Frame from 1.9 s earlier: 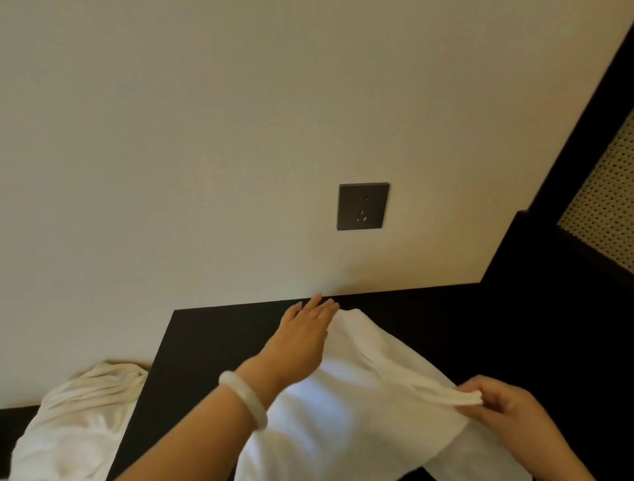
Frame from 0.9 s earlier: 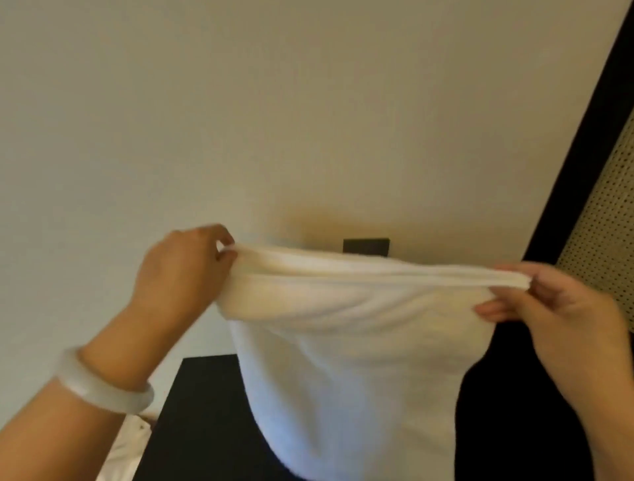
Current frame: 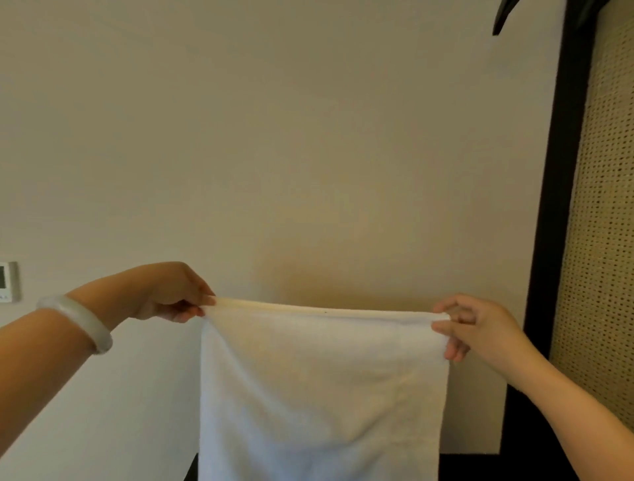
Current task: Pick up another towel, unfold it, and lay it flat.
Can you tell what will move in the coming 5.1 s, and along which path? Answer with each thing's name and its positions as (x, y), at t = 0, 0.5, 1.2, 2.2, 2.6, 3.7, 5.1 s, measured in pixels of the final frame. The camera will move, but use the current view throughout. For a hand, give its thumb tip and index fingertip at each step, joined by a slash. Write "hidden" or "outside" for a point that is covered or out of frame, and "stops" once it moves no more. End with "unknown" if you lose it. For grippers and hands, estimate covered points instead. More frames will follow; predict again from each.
white hand towel: (323, 397) (318, 386) (302, 388) (324, 394) (322, 368) outside outside
left hand: (207, 306)/(210, 309) (203, 299)/(210, 303) (201, 284)/(207, 284) (193, 295)/(199, 294) (214, 261)/(219, 256) outside outside
right hand: (436, 326)/(435, 315) (433, 329)/(440, 327) (425, 343)/(421, 340) (436, 327)/(441, 306) (435, 294)/(444, 283) outside outside

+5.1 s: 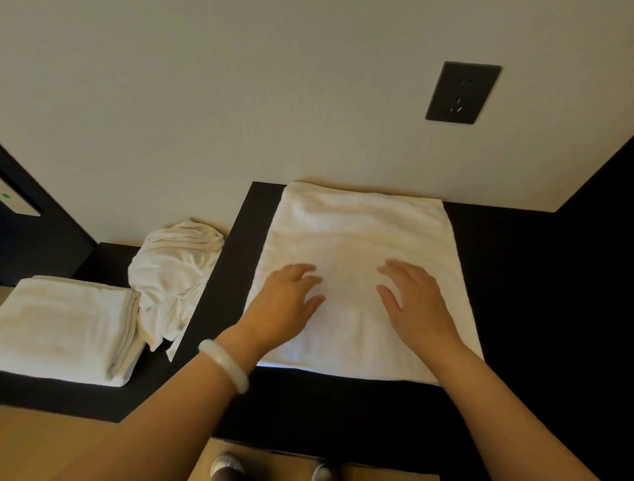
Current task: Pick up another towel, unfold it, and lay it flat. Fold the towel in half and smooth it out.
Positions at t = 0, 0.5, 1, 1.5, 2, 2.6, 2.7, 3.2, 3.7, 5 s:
white hand towel: (362, 283) (360, 321) (358, 299) (358, 299) (358, 290) (363, 279) (365, 280) (364, 276) stops
left hand: (322, 295)/(322, 276) (311, 325)/(307, 313) (324, 301)/(317, 274) (335, 244)/(333, 234) (361, 233)/(359, 211) (360, 214)/(360, 195) (356, 204)/(359, 193) (358, 209)/(346, 209) (346, 205)/(333, 206) (332, 222)/(317, 210)
right hand: (379, 285)/(379, 267) (389, 332)/(386, 292) (396, 273)/(415, 248) (350, 258)/(356, 254) (406, 217)/(399, 208) (417, 217)/(426, 224) (416, 213)/(432, 226) (423, 212)/(426, 222) (422, 218)/(430, 215) (409, 227)/(427, 209)

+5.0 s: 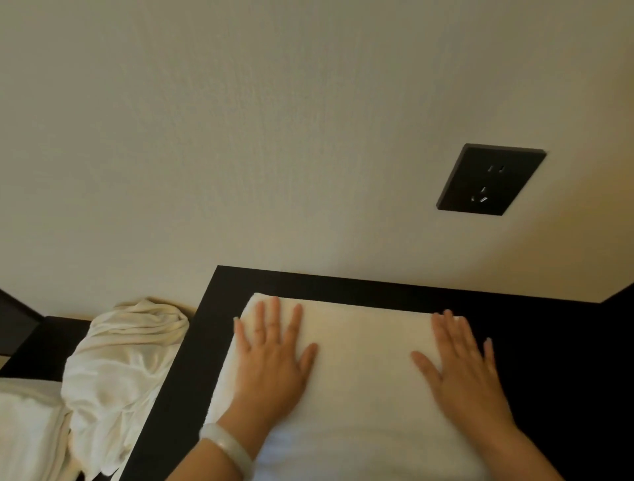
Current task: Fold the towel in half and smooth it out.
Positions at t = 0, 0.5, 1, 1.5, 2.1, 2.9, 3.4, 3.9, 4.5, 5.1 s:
white hand towel: (357, 397) (357, 397) (357, 397) (355, 411) (359, 443) (359, 443) (359, 443) (359, 443) (355, 458) (357, 441)
left hand: (315, 340)/(296, 309) (313, 390)/(309, 345) (288, 411)/(280, 365) (336, 379)/(326, 345) outside/(360, 439) outside/(331, 464) outside outside outside (234, 390)/(235, 406)
right hand: (420, 348)/(441, 311) (396, 377)/(411, 349) (397, 414)/(418, 366) (364, 372)/(386, 345) (389, 467)/(404, 421) outside outside outside outside (468, 436)/(470, 430)

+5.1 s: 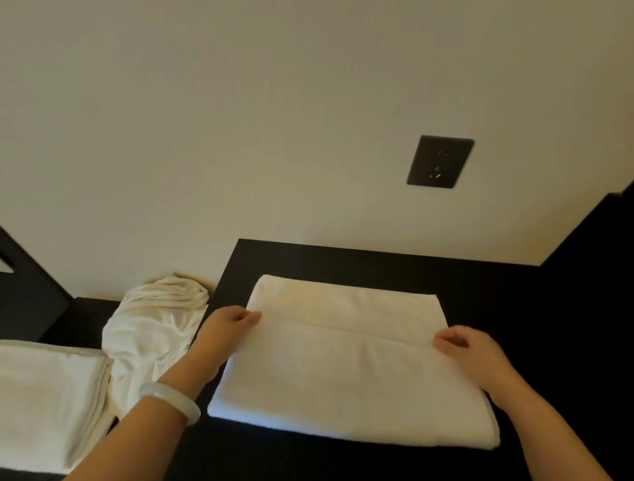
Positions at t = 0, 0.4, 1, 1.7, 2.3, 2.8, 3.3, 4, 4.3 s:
white hand towel: (352, 365) (350, 351) (351, 331) (344, 337) (343, 332) (343, 332) (343, 332) (344, 340) (346, 340)
left hand: (261, 311)/(261, 324) (255, 286)/(257, 292) (260, 257)/(261, 265) (264, 274)/(265, 271) (266, 285)/(261, 265) (350, 314)/(345, 293) (372, 333)/(370, 306) (386, 344)/(382, 305) (387, 345)/(383, 305)
right hand: (431, 342)/(433, 340) (439, 310)/(438, 311) (430, 280)/(426, 280) (433, 291)/(431, 292) (435, 298)/(447, 283) (421, 296)/(445, 278) (437, 339)/(453, 312) (460, 410)/(469, 399) (462, 404)/(472, 400)

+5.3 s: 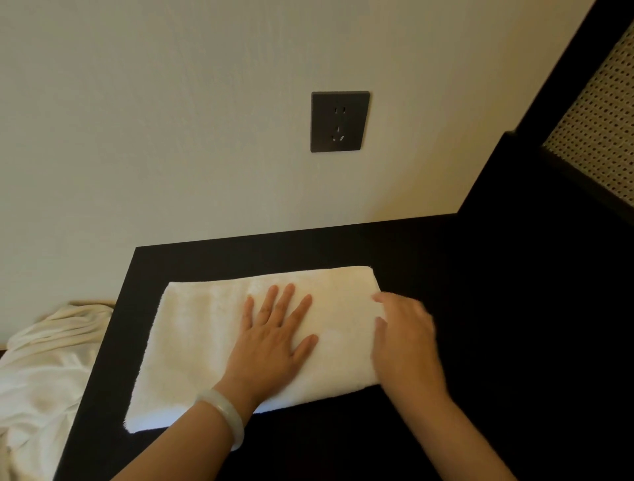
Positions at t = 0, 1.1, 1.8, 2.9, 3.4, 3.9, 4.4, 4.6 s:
white hand towel: (266, 343) (266, 343) (251, 337) (272, 343) stops
left hand: (313, 334)/(308, 292) (212, 346)/(197, 320) (141, 394)/(147, 398) (198, 359)/(185, 319) (261, 318)/(259, 282) (201, 314)/(187, 280) (193, 354)/(178, 311) (185, 370)/(142, 337)
right hand: (378, 313)/(378, 285) (219, 318)/(218, 285) (152, 323)/(156, 291) (314, 333)/(325, 292) (246, 307)/(254, 274) (334, 287)/(350, 258) (341, 323)/(357, 287) (360, 324)/(381, 292)

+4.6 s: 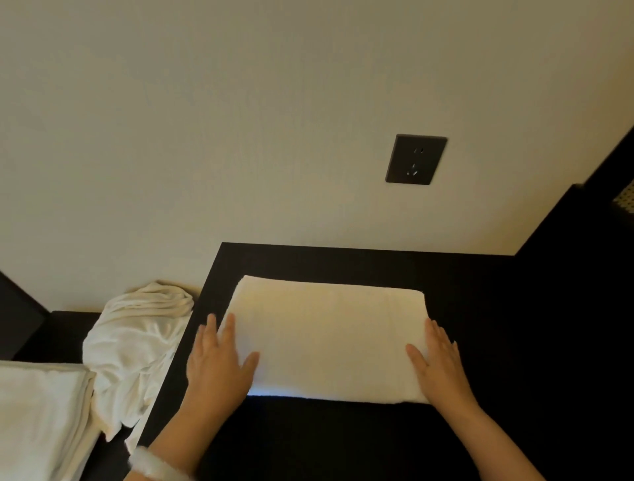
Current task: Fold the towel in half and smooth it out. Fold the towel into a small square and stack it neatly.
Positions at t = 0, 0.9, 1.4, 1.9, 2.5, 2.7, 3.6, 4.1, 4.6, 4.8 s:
white hand towel: (332, 340) (323, 339) (239, 373) outside outside outside outside outside stops
left hand: (257, 347)/(227, 313) (227, 330)/(221, 338) (117, 417)/(106, 393) outside outside outside outside outside outside outside
right hand: (410, 341)/(433, 316) (404, 328)/(406, 321) (333, 327)/(335, 308) (105, 375)/(123, 349) (56, 387)/(79, 374) (56, 411)/(66, 402) (73, 406)/(88, 401) outside/(22, 389) outside/(32, 395) (1, 416)/(40, 387)

